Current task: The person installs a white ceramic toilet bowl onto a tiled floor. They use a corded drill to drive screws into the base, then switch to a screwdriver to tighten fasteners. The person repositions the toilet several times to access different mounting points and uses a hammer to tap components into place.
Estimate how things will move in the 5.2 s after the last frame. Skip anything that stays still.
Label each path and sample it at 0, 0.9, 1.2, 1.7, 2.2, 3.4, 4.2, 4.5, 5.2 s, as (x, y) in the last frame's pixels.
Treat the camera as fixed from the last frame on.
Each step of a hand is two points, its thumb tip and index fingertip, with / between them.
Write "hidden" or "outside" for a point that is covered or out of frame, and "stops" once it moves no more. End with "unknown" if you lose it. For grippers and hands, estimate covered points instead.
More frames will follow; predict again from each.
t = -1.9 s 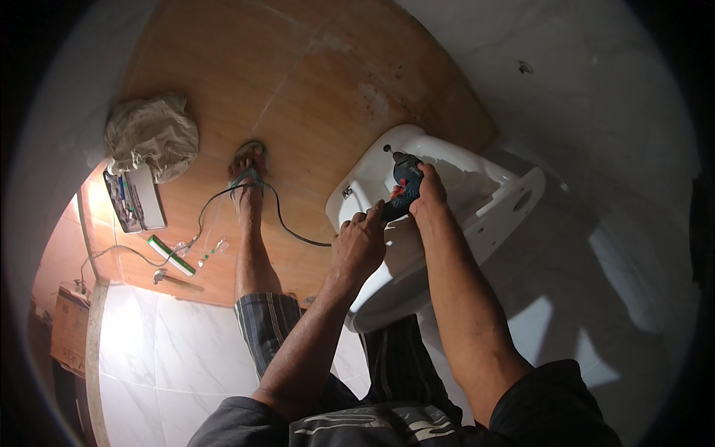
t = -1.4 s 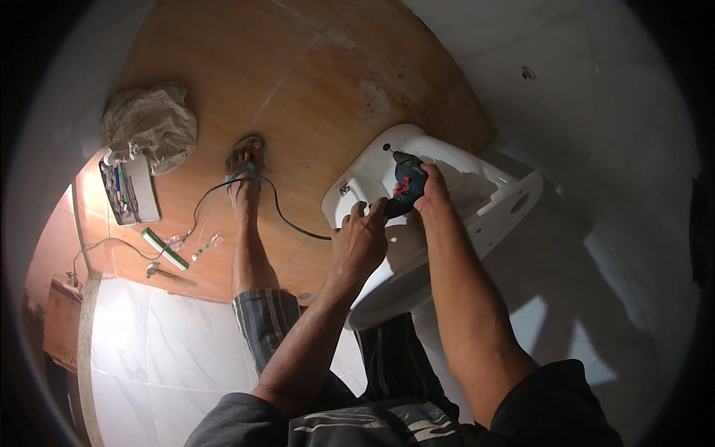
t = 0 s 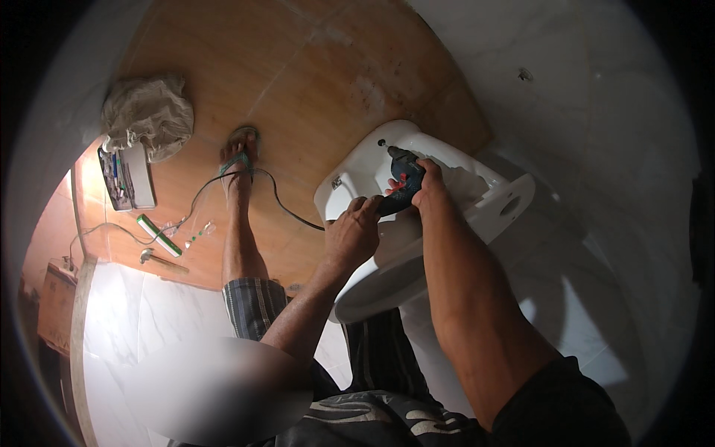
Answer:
dark blue corded power drill: (406, 179) (407, 178) (408, 177) (407, 177) (404, 176) (395, 171) (384, 167) (402, 173) (401, 171)
left hand: (376, 217)/(380, 199) (382, 217)/(381, 203) (381, 215)/(381, 202) (380, 217)/(378, 203) (377, 219)/(372, 205) (377, 220)/(371, 210) (353, 216)/(352, 206) (381, 216)/(375, 201) (381, 214)/(375, 205)
right hand: (418, 159)/(405, 162) (417, 159)/(404, 167) (418, 156)/(406, 165) (416, 155)/(406, 164) (413, 155)/(403, 165) (405, 155)/(395, 171) (392, 155)/(383, 167) (412, 155)/(401, 165) (411, 158)/(399, 169)

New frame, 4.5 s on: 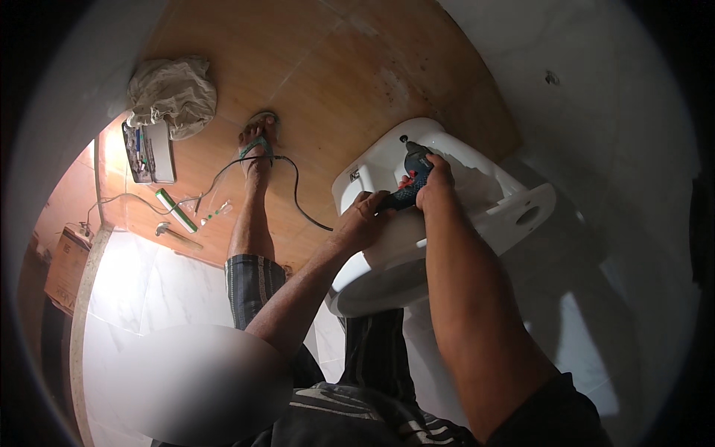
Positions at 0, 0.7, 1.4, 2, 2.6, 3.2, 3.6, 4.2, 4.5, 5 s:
dark blue corded power drill: (418, 171) (417, 168) (419, 171) (438, 178) (525, 334) (484, 269) (445, 223) (447, 216) stops
left hand: (391, 212)/(387, 196) (391, 210)/(387, 200) (400, 214)/(390, 199) (394, 215)/(393, 214) (365, 211)/(357, 196) (407, 232)/(419, 187) (439, 248)/(429, 196) (438, 253)/(417, 196) (437, 254)/(417, 199) (431, 251)/(415, 200)
right hand: (430, 153)/(419, 163) (429, 157)/(417, 167) (430, 155)/(420, 165) (454, 147)/(438, 156) (538, 348)/(520, 330) (481, 277)/(481, 268) (443, 232)/(443, 222) (442, 228)/(449, 213) stops

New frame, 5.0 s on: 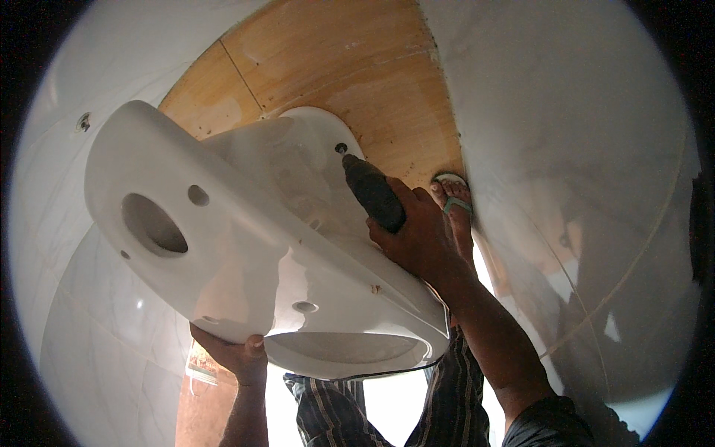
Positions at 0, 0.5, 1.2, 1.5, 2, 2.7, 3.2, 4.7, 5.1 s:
dark blue corded power drill: (378, 197) (377, 196) (357, 191) (357, 187) (342, 178) (340, 176) stops
right hand: (377, 224)/(394, 183) (376, 222)/(393, 181) (363, 220)/(377, 180) (362, 215)/(379, 177) (361, 206)/(367, 177) (359, 198)/(364, 184) (359, 198)/(364, 179) (353, 191)/(361, 168) (348, 189)/(353, 164)

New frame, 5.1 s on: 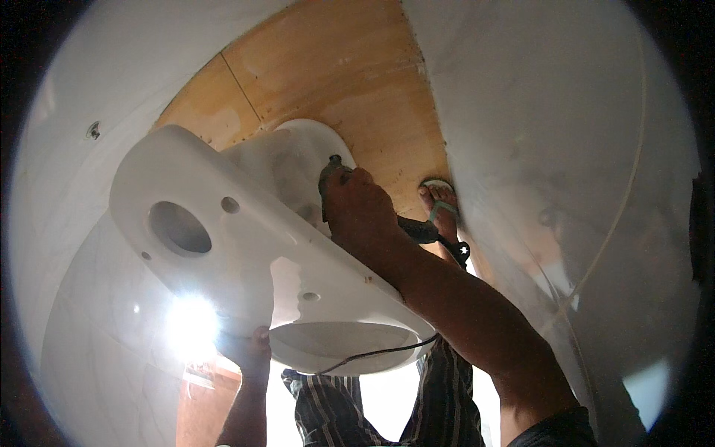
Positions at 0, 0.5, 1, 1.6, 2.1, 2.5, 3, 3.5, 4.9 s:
dark blue corded power drill: (332, 181) (329, 185) (334, 183) (330, 184) (330, 185) (332, 181) (338, 182) (423, 134) (407, 159)
left hand: (261, 325)/(208, 309) (261, 327)/(211, 309) (262, 326)/(211, 308) (264, 323)/(212, 307) (258, 327)/(204, 310) (253, 331)/(205, 316) (193, 357)/(197, 322) (197, 351)/(213, 326) (199, 343)/(192, 324)
right hand: (343, 196)/(347, 173) (346, 215)/(335, 177) (358, 205)/(361, 179) (347, 212)/(353, 191) (339, 213)/(352, 188) (343, 209)/(358, 177) (352, 213)/(368, 180) (443, 139)/(430, 147) (419, 151)/(431, 155)

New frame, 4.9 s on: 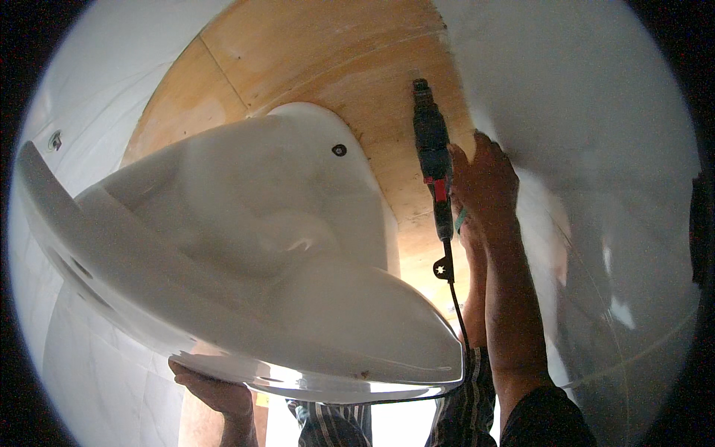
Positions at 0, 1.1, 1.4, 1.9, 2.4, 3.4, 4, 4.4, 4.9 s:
dark blue corded power drill: (432, 151) (432, 151) (432, 151) (437, 157) (493, 185) (452, 210) (461, 209) (389, 224) (384, 215)
left hand: (181, 369)/(177, 344) (211, 361)/(179, 347) (197, 356)/(179, 350) (214, 363)/(174, 349) (200, 366)/(192, 352) (199, 369)/(191, 355) (209, 364)/(185, 350) (220, 361)/(181, 357) (211, 368)/(182, 356)
right hand: (449, 145)/(463, 150) (344, 155)/(352, 144) (442, 136)/(448, 139) (466, 167)/(431, 180) (537, 204)/(482, 205) (455, 255)/(479, 190) (467, 253)/(480, 210) (405, 269)/(414, 202) (399, 268)/(405, 199)

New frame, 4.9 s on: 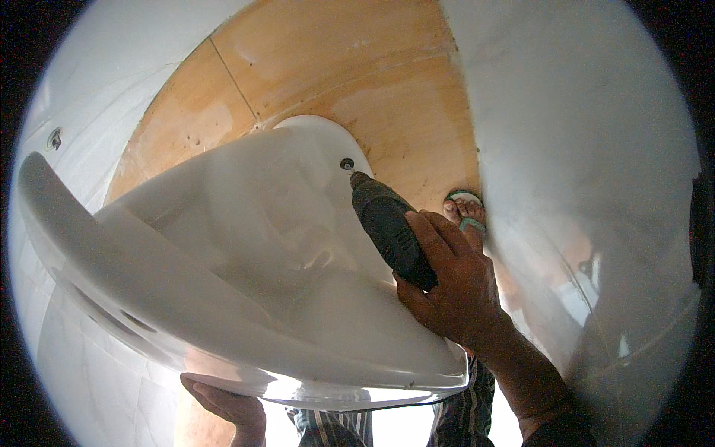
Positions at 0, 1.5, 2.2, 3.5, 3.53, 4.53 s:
dark blue corded power drill: (392, 231) (391, 226) (356, 214) (348, 211) (348, 211) (359, 220)
left hand: (215, 381)/(183, 368) (210, 386)/(187, 374) (204, 381)/(189, 366) (112, 294)/(132, 264) (104, 268)/(124, 240) (332, 151)/(347, 140)
right hand: (409, 282)/(416, 218) (399, 273)/(413, 213) (386, 269)/(358, 212) (372, 264)/(363, 204) (370, 265)/(362, 204) (365, 269)/(375, 208)

